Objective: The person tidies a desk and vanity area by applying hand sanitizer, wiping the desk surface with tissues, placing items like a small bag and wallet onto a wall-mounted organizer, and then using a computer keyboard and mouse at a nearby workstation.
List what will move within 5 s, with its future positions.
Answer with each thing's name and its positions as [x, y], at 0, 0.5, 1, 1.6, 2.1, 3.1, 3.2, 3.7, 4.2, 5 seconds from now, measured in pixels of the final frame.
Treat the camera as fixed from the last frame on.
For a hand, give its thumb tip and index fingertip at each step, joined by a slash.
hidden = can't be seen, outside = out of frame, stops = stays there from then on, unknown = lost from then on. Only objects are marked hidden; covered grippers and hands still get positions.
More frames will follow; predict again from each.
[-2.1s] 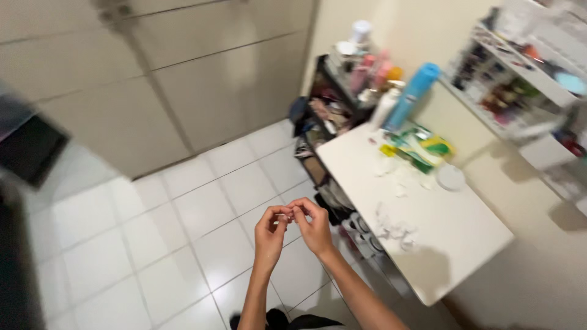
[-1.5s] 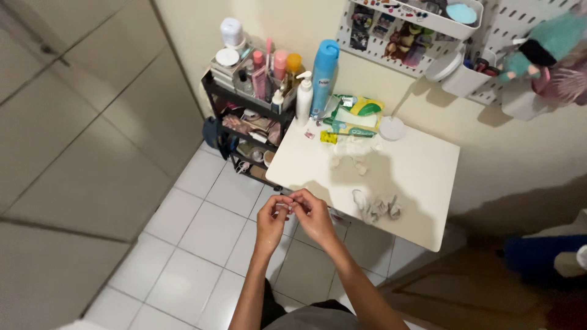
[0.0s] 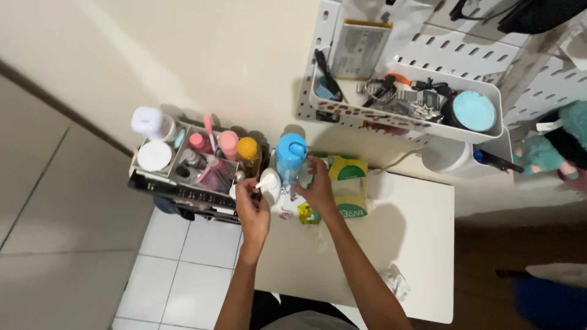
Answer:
tall blue bottle: [290, 158] [291, 158] [306, 134] [294, 133] [296, 128] stops
white pump bottle: [270, 186] [269, 184] [271, 184] [273, 177] [281, 175] [290, 168] [288, 168] [284, 165] stops
black tiered cart with toiletries: [191, 176] [191, 176] [191, 176] [191, 176] [191, 176] [191, 176] [191, 176] [191, 176] [212, 169] [208, 163]
left hand: [261, 199]/[255, 180] [281, 191]/[259, 160] [283, 200]/[264, 159] [277, 187]/[270, 160] [272, 178]/[283, 162] [263, 180]/[268, 159] [257, 188]/[262, 169] [186, 205]/[172, 206] [190, 189]/[191, 188] [190, 183]/[194, 187]
right hand: [293, 187]/[309, 158] [282, 177]/[295, 157] [291, 152]/[307, 136] [283, 156]/[302, 131] [296, 174]/[303, 156] [288, 181]/[298, 161] [288, 182]/[301, 163] [250, 209]/[253, 208] [248, 196]/[246, 197] [252, 191]/[251, 192]

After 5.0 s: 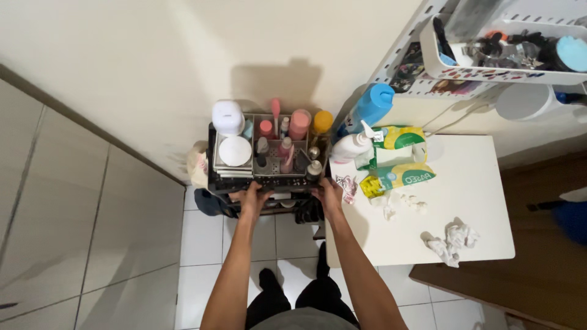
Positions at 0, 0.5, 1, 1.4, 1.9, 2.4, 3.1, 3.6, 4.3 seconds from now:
small yellow packet: [371, 186] [371, 186] [371, 185] [367, 185] [354, 179] [340, 173] stops
shiny pink-silver hair clip: [347, 187] [347, 187] [347, 187] [345, 185] [342, 190] [343, 189] [338, 173] [341, 175] [346, 171]
left hand: [256, 181]/[259, 185] [298, 195]/[293, 192] [348, 203]/[349, 200] [364, 207]/[364, 183] [357, 202]/[357, 188] [353, 203]/[357, 189] [346, 199]/[347, 181] [342, 202]/[343, 191] [353, 174]/[352, 168]
right hand: [322, 177]/[319, 178] [323, 187]/[324, 183] [385, 191]/[384, 183] [374, 195]/[377, 190] [374, 190]/[369, 179] [367, 179]/[358, 165] [357, 210]/[356, 205] [358, 175]/[353, 170] [377, 169]/[374, 165]

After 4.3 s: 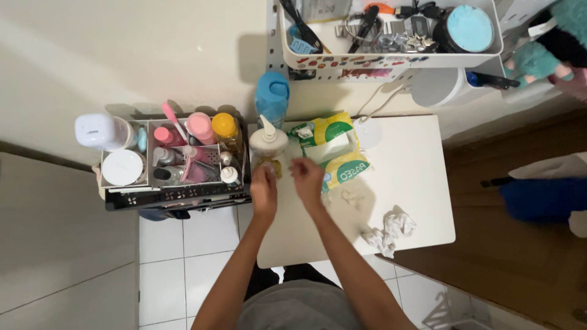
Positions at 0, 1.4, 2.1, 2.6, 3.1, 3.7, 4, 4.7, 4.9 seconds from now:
green and yellow tissue pack: [332, 148] [332, 148] [318, 131] [320, 146] stops
large crumpled tissue wad: [390, 231] [390, 231] [390, 231] [390, 231] [390, 231] [386, 229] [360, 226] [344, 251] [333, 275]
left hand: [269, 173]/[267, 166] [299, 202]/[302, 198] [301, 154]/[300, 152] [318, 183]/[321, 185] [346, 212]/[347, 181] [348, 211]/[357, 194] [359, 230]/[372, 216] [351, 262]/[353, 251] [338, 292]/[337, 277]
right hand: [296, 165]/[293, 162] [300, 158]/[299, 156] [347, 143]/[346, 134] [357, 169]/[360, 158] [387, 215]/[384, 208] [372, 238]/[401, 215] [367, 232]/[376, 224] [357, 270]/[364, 253] [344, 308]/[350, 283]

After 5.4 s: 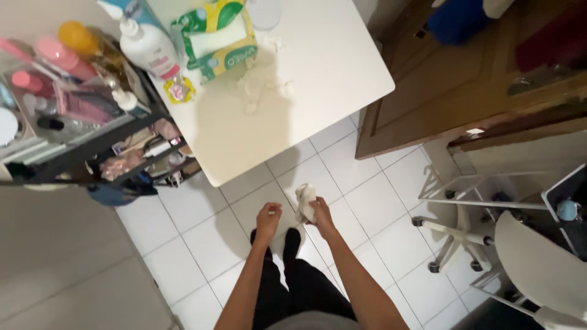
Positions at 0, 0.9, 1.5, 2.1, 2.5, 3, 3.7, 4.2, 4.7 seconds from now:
green and yellow tissue pack: [216, 39] [216, 39] [216, 39] [216, 39] [216, 39] [209, 43] [208, 41] [213, 27] [213, 27]
small crumpled white tissues: [261, 82] [261, 82] [261, 82] [263, 71] [254, 84] [257, 80] [263, 76] [283, 45] [276, 67]
left hand: [280, 207]/[279, 203] [262, 198]/[265, 196] [268, 172]/[272, 170] [249, 103]/[244, 81] [241, 82]/[235, 66] [236, 76]/[232, 76] [238, 71]/[233, 69] [258, 71]/[253, 57] [263, 74]/[264, 60]
right hand: [309, 201]/[310, 197] [287, 172]/[276, 172] [284, 152]/[276, 150] [268, 54]/[266, 36] [240, 77]/[251, 46] [254, 83]/[248, 65] [251, 74]/[247, 62] [292, 26]/[289, 15] [273, 64]/[262, 40]

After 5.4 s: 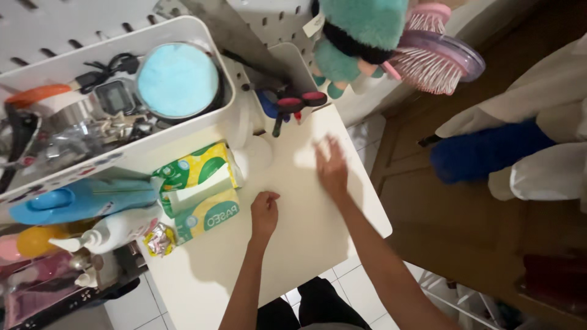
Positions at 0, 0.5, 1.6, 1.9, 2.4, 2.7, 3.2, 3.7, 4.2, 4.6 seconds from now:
green and yellow tissue pack: [198, 192] [198, 192] [198, 192] [198, 192] [188, 181] [193, 184] [199, 198] stops
small crumpled white tissues: [324, 151] [327, 148] hidden hidden hidden hidden hidden [339, 173] [223, 283] [278, 237]
white gooseneck desk lamp: [255, 153] [255, 153] [255, 157] [248, 156] [247, 162] [247, 159] [255, 157] stops
left hand: [271, 201]/[275, 197] [268, 193]/[269, 189] [259, 165]/[266, 172] [254, 160]/[258, 166] [250, 166]/[231, 167] [251, 168]/[262, 177] [258, 168]/[265, 174] [274, 206]/[279, 206] [173, 310]/[179, 305] [173, 327]/[181, 324]
right hand: [318, 154]/[315, 143] [326, 152]/[321, 138] [276, 171]/[273, 160] [272, 178]/[265, 161] [272, 173]/[262, 156] [271, 172]/[262, 150] [301, 149]/[295, 129] [335, 174]/[342, 154] [220, 293]/[205, 282] [280, 235]/[281, 218]

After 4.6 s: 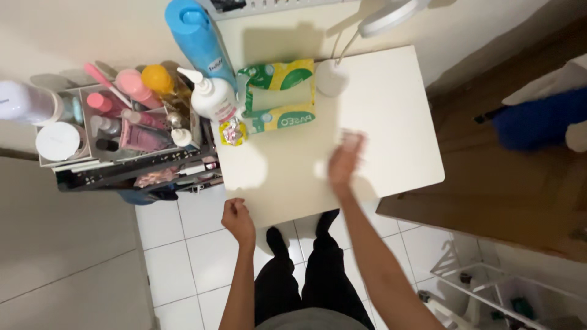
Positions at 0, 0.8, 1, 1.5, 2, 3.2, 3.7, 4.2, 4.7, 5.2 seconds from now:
small crumpled white tissues: [348, 142] [398, 178] [443, 165] [448, 160] hidden [541, 281] outside outside outside outside
left hand: [237, 203]/[243, 203] [314, 191]/[318, 193] [341, 185]/[344, 188] [369, 175]/[373, 178] [371, 163]/[375, 165] [508, 256]/[510, 269] outside outside outside outside
right hand: [343, 148]/[348, 132] [387, 184]/[392, 168] [431, 169]/[442, 154] [438, 157]/[445, 146] [396, 164]/[392, 152] outside outside outside outside outside

